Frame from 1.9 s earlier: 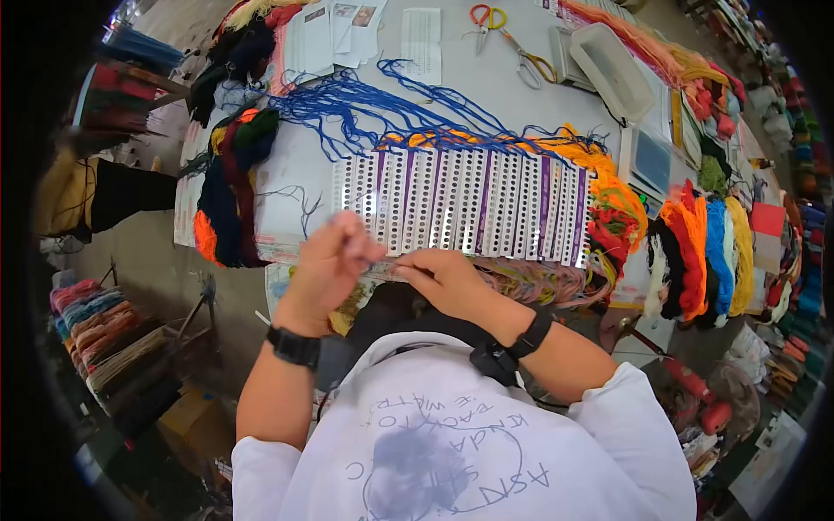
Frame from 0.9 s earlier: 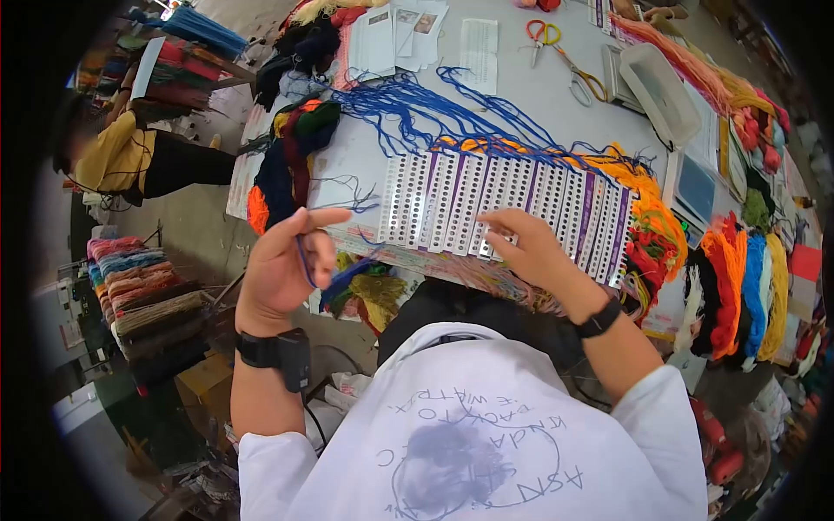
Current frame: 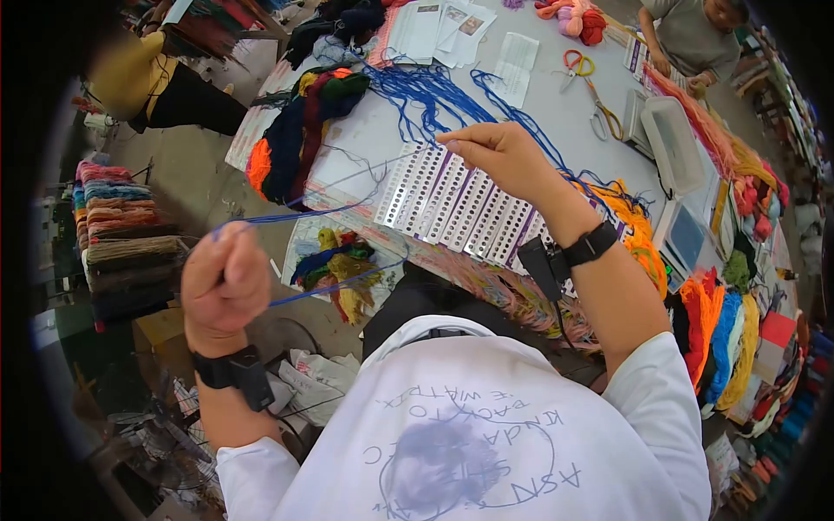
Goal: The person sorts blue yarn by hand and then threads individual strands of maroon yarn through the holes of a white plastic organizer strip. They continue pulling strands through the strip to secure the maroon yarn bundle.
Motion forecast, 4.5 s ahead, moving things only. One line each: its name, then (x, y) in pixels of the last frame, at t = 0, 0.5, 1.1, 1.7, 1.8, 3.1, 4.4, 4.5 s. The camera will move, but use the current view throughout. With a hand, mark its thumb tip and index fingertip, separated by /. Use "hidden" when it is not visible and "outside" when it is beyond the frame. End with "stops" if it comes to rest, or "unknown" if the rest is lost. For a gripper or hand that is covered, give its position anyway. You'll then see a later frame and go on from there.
blue yarn length: (254, 228) (210, 270) (241, 262) (226, 267) (233, 278) hidden hidden hidden
maroon yarn bundle: (310, 137) (310, 137) (310, 137) (310, 137) (310, 137) (310, 137) (333, 95) (353, 121)
left hand: (229, 229)/(233, 271) (194, 278)/(196, 296) (234, 274)/(256, 282) (225, 281)/(228, 250) (240, 292)/(248, 271) (298, 306)/(301, 308) (316, 92)/(313, 84) (332, 108)/(332, 95)
right hand: (453, 148)/(443, 140) (391, 172)/(355, 134) (240, 255)/(246, 256) (223, 259)/(229, 256) (228, 254)/(234, 252) (422, 220)/(423, 216) (447, 246)/(453, 238) (427, 216)/(435, 205)

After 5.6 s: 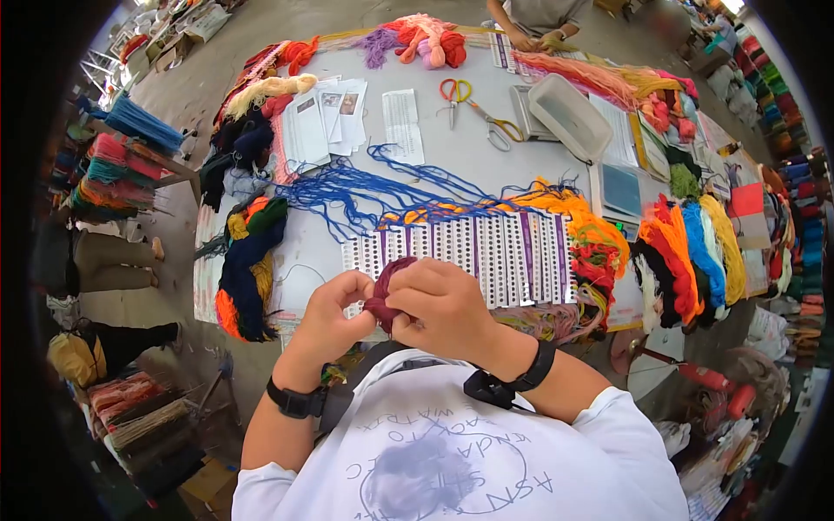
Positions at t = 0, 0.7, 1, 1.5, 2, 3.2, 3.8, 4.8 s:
maroon yarn bundle: (388, 293) (392, 287) (341, 292) (310, 283) (279, 286) (254, 284) (252, 286) (214, 300)
maroon yarn strand: hidden hidden hidden hidden hidden hidden (224, 298) (543, 263)
left hand: (373, 312)/(370, 301) (345, 327)/(353, 317) (274, 319)/(263, 285) (285, 269)/(310, 264) (248, 271)/(270, 264) (227, 280)/(239, 263) (216, 279)/(233, 262) (145, 280)/(152, 275)
right hand: (403, 311)/(399, 303) (461, 216)/(468, 217) (399, 251)/(399, 248) (313, 291)/(311, 286) (265, 287)/(266, 291) (238, 296)/(239, 295) (243, 301)/(231, 304) (688, 236)/(682, 230)

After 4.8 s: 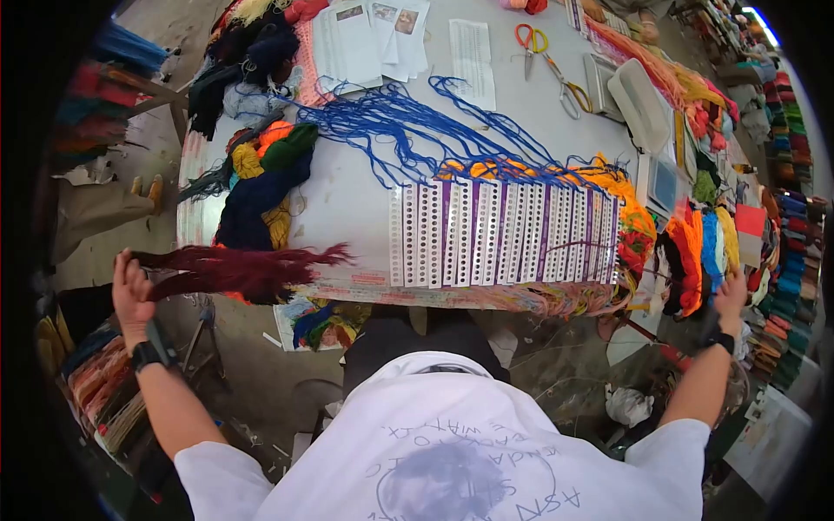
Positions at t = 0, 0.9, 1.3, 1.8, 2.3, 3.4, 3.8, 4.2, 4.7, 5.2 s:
maroon yarn bundle: (222, 271) (318, 221) (316, 222) (319, 211) (299, 206) (305, 215) (299, 217) (296, 220) (300, 220) (299, 212)
maroon yarn strand: (606, 247) (486, 240) (485, 243) (479, 215) (348, 202) (341, 155) stops
maroon yarn strand: hidden hidden hidden hidden hidden hidden hidden (334, 239) (341, 242) (358, 226)
left hand: (120, 256)/(129, 247) (390, 197)/(390, 202) (392, 195)/(389, 199) (377, 190)/(379, 185) (282, 177)/(277, 182) (316, 209)/(342, 194) (312, 223)/(341, 193) (308, 236)/(339, 194) (318, 251)/(344, 186) (279, 251)/(344, 198)
right hand: (732, 267)/(728, 259) (403, 195)/(405, 196) (401, 201)/(403, 196) (411, 189)/(412, 184) (421, 194)/(417, 187) (344, 236)/(335, 241) (343, 242)/(334, 247) (345, 251)/(337, 252) (347, 258)/(343, 258) (382, 226)/(370, 227)

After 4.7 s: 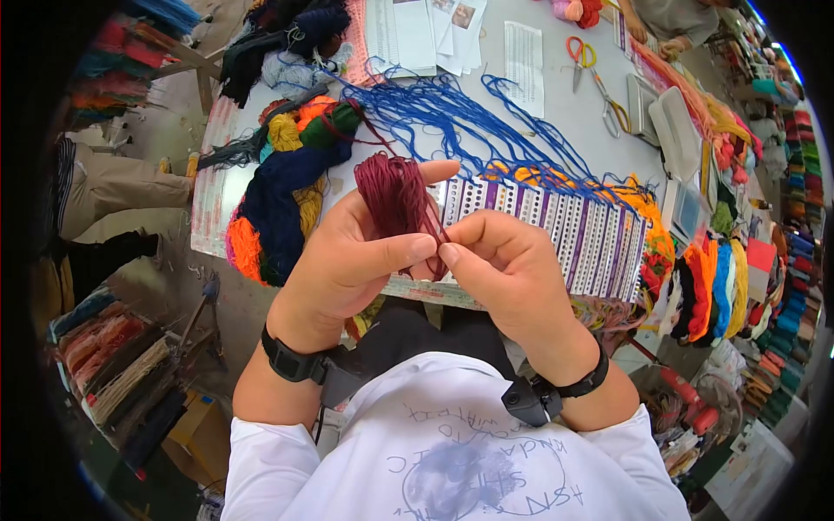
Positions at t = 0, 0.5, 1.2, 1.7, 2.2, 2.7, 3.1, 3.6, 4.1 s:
maroon yarn bundle: (394, 202) (395, 193) (251, 243) (381, 191) (387, 188) (393, 179) (401, 176) (358, 169) (416, 168)
maroon yarn strand: (438, 234) (450, 219) (652, 313) (529, 216) (530, 211) (530, 204) (536, 202) (418, 171) hidden
left hand: (427, 241)/(443, 173) (372, 235)/(442, 185) (133, 183)/(141, 165) (445, 182)/(444, 180) (453, 185)/(453, 187) (417, 172)/(425, 173) (463, 187)/(475, 181) (306, 133)/(315, 133) (439, 153)/(464, 158)
right hand: (445, 253)/(435, 252) (478, 223)/(464, 222) (735, 301)/(732, 294) (465, 184)/(465, 185) (463, 194)/(462, 189) (482, 197)/(482, 195) (476, 195)/(476, 188) (476, 194)/(477, 186) (444, 180)/(441, 175)

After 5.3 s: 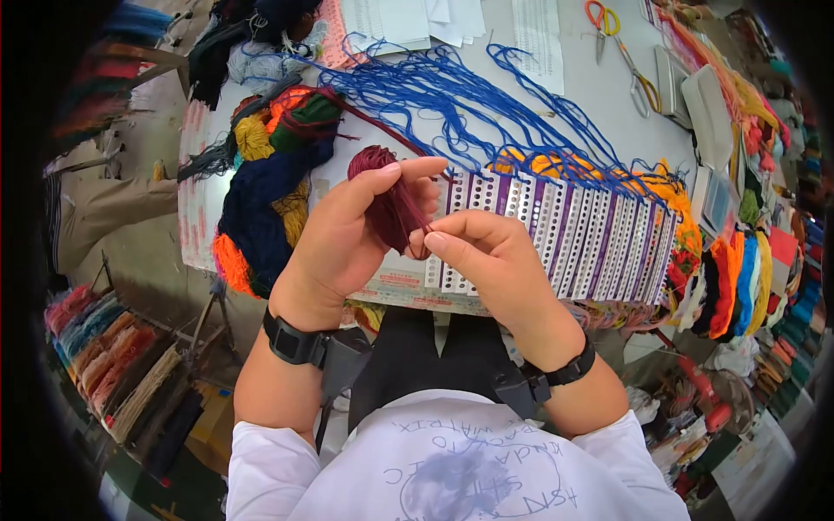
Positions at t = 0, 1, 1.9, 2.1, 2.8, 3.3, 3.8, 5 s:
maroon yarn bundle: (388, 202) (394, 195) (298, 214) (252, 184) (384, 171) (386, 173) (395, 173) (415, 205)
maroon yarn strand: hidden (437, 255) (591, 259) (698, 348) (569, 215) (567, 216) (561, 204) hidden
left hand: (382, 166)/(428, 157) (435, 216)/(446, 158) (145, 204)/(153, 196) (118, 196)/(124, 184) (475, 181)/(478, 182) (448, 167)/(455, 169) (469, 182)/(472, 186) (412, 173)/(481, 176)
right hand: (430, 240)/(421, 243) (454, 257)/(430, 250) (721, 284)/(717, 272) (762, 323)/(763, 310) (488, 185)/(489, 184) (504, 195)/(505, 184) (502, 195)/(504, 188) (462, 228)/(443, 231)

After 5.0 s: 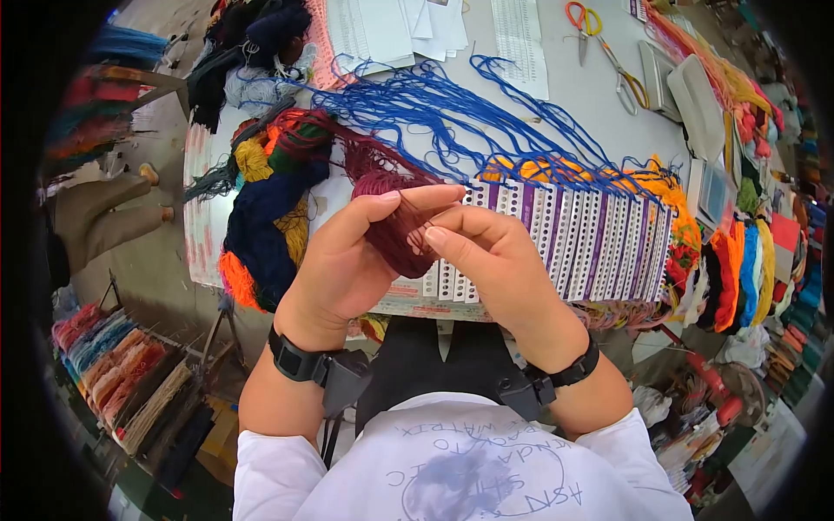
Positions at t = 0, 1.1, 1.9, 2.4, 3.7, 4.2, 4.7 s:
maroon yarn bundle: (391, 219) (316, 192) (392, 183) (398, 181) (372, 179) (420, 205) (400, 208)
maroon yarn strand: (420, 234) (586, 267) (571, 235) (568, 233) (432, 153) hidden hidden
left hand: (386, 190)/(452, 188) (162, 191)/(174, 176) (469, 196)/(468, 192) (482, 197)/(480, 204) (325, 119)/(323, 114) (407, 168)/(457, 155) (394, 188)/(447, 179)
right hand: (433, 236)/(418, 240) (728, 286)/(726, 281) (490, 198)/(490, 199) (492, 206)/(492, 203) (505, 203)/(503, 196) (441, 210)/(437, 209) (454, 219)/(434, 212)

